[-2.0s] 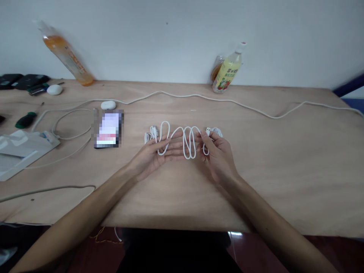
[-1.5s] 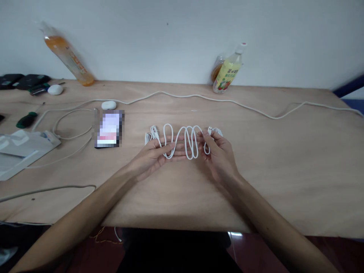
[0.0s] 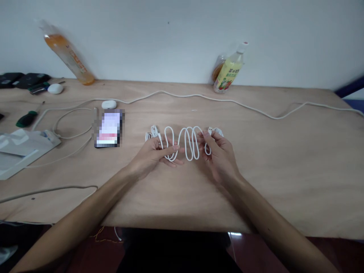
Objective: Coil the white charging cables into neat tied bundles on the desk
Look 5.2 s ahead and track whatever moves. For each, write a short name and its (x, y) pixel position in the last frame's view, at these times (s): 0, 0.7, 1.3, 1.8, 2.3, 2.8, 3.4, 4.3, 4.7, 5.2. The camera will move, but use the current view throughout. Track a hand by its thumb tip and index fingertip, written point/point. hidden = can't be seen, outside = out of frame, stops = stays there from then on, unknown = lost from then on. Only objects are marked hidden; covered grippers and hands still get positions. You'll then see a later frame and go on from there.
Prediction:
left hand: (185, 147)/(179, 146) (176, 140)/(185, 144) (181, 144)/(183, 146) (183, 149)/(182, 148) (181, 146)/(183, 149) (174, 136)/(176, 151) (168, 132)/(168, 146) (185, 148)/(189, 141) (182, 143)/(193, 144) (179, 140)/(190, 139)
right hand: (200, 128)/(199, 137) (205, 126)/(202, 135) (209, 125)/(206, 133) (207, 126)/(205, 134) (201, 130)/(200, 138) (202, 129)/(200, 138) (205, 127)/(203, 137) (200, 129)/(198, 141) stops

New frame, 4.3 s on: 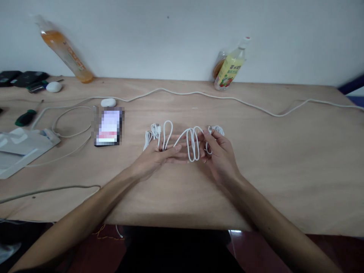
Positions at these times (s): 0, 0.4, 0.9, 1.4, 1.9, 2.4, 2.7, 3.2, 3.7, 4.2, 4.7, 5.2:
left hand: (185, 146)/(190, 139) (182, 141)/(193, 142) (179, 138)/(190, 137) (174, 135)/(186, 134) (173, 135)/(185, 133) (172, 134)/(184, 133) (172, 134)/(184, 133) (172, 135)/(184, 134) (174, 135)/(186, 134) (177, 140)/(189, 133) (179, 143)/(189, 133) (180, 143)/(189, 136)
right hand: (201, 126)/(199, 139) (202, 126)/(199, 138) (203, 125)/(200, 137) (204, 126)/(201, 136) (203, 125)/(199, 133) (201, 126)/(195, 135) (202, 125)/(196, 135) (202, 126)/(196, 135) (196, 130)/(196, 140) (193, 132)/(194, 140) (191, 134)/(191, 138) (191, 135)/(190, 139)

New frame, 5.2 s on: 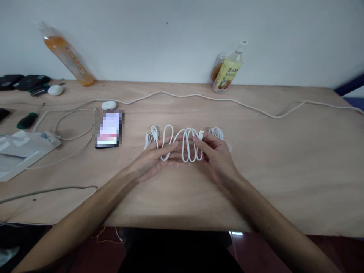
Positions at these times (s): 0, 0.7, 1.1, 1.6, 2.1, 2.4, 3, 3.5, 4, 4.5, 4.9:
left hand: (180, 145)/(189, 137) (179, 141)/(190, 137) (164, 127)/(187, 130) (172, 136)/(186, 131) (171, 136)/(186, 131) (171, 136)/(185, 131) (174, 139)/(184, 133) (169, 133)/(183, 127) (171, 134)/(182, 125) (172, 134)/(182, 124) (177, 139)/(183, 125)
right hand: (190, 136)/(190, 141) (189, 138)/(191, 144) (189, 138)/(192, 146) (188, 139)/(190, 146) (191, 136)/(188, 143) (190, 138)/(189, 141) (191, 138)/(200, 139) (194, 135)/(194, 136) (193, 137)/(195, 137) (190, 138)/(193, 138) (189, 140)/(191, 139)

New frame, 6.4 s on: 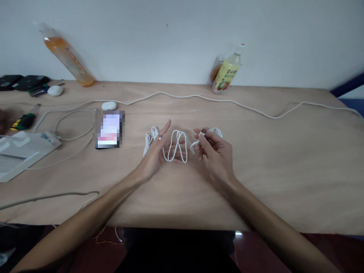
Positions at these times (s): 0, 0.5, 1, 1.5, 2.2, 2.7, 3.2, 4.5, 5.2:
white USB charging cable: (179, 146) (181, 154) (178, 161) (178, 166) (181, 167) (180, 167) (180, 167) (183, 156) (177, 150)
left hand: (173, 130)/(171, 120) (175, 137)/(183, 125) (175, 146)/(189, 127) (180, 150)/(192, 132) (181, 150)/(197, 135) (180, 150)/(198, 136) (180, 150)/(197, 137) (184, 148)/(185, 129) (178, 138)/(186, 135)
right hand: (196, 134)/(193, 132) (189, 139)/(188, 141) (186, 149)/(184, 148) (180, 152)/(181, 154) (180, 153)/(185, 151) (181, 152)/(185, 151) (180, 152)/(184, 153) (194, 137)/(196, 140) (187, 142)/(186, 149)

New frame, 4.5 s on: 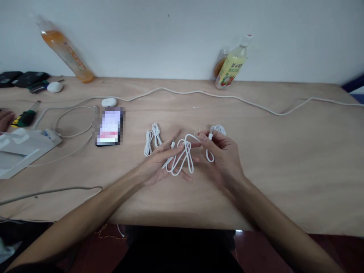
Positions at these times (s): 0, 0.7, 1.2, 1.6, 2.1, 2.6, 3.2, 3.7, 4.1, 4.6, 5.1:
white USB charging cable: (185, 154) (178, 147) (175, 149) (176, 148) (178, 152) (180, 164) (185, 160) (185, 163) (185, 163) (188, 162) (189, 162)
left hand: (186, 145)/(187, 126) (179, 135)/(188, 132) (175, 140)/(186, 144) (190, 144)/(188, 153) (189, 142)/(185, 157) (185, 151)/(181, 164) (184, 147)/(189, 156) (186, 150)/(184, 166) (183, 151)/(179, 166) (186, 155)/(185, 167) (187, 156)/(187, 170)
right hand: (196, 134)/(198, 137) (189, 139)/(188, 147) (185, 143)/(182, 149) (184, 146)/(178, 146) (180, 151)/(183, 143) (178, 163)/(173, 152) (189, 149)/(188, 162) (187, 152)/(187, 163) (186, 152)/(184, 163) (187, 148)/(188, 165) (191, 148)/(191, 166)

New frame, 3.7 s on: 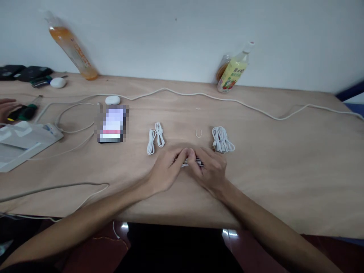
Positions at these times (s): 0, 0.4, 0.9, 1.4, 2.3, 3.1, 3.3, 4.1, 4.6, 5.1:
white USB charging cable: (188, 162) (188, 161) (190, 161) (191, 161) (192, 162) (194, 159) (191, 157) (195, 159) (192, 156) (182, 139)
left hand: (189, 149)/(187, 165) (186, 149)/(182, 165) (188, 154)/(187, 166) (190, 155)/(189, 168) (191, 155)/(193, 168) (193, 159)/(189, 159) (191, 155)/(191, 162) (190, 158)/(190, 154) (189, 157)/(191, 158) (180, 143)/(177, 157)
right hand: (190, 150)/(189, 162) (189, 151)/(187, 162) (190, 147)/(190, 164) (194, 147)/(193, 164) (196, 145)/(203, 164) (193, 145)/(201, 163) (192, 146)/(196, 163) (190, 146)/(200, 161) (193, 145)/(198, 162) (201, 134)/(199, 138)

